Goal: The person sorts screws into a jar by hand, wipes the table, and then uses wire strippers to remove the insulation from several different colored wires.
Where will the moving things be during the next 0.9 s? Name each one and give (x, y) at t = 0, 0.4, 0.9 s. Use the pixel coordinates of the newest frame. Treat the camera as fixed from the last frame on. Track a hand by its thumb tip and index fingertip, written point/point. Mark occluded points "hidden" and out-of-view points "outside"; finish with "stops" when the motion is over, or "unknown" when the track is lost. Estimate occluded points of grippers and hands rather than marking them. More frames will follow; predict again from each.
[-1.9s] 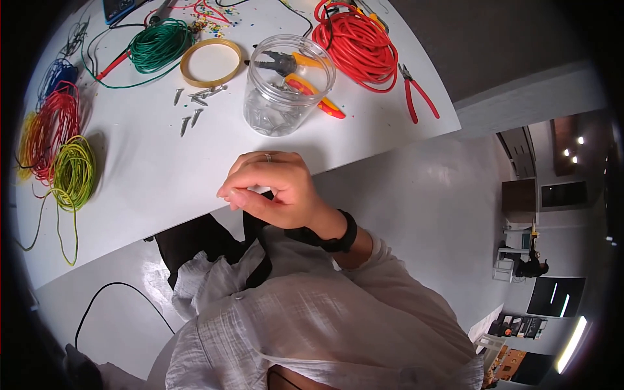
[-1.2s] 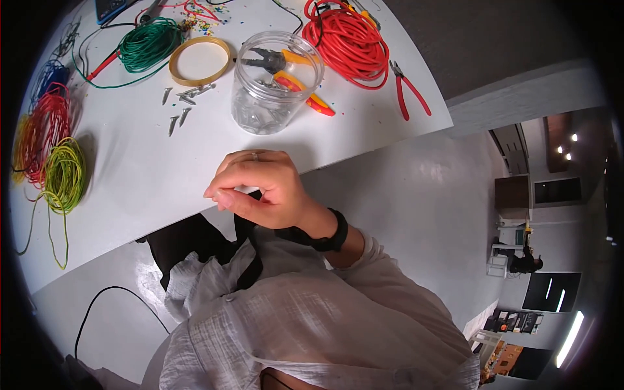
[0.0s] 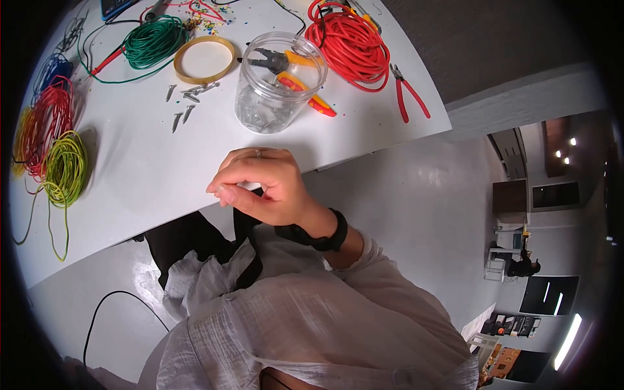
left hand: (154, 365)/(154, 335) (157, 340)/(161, 307) (114, 340)/(112, 298)

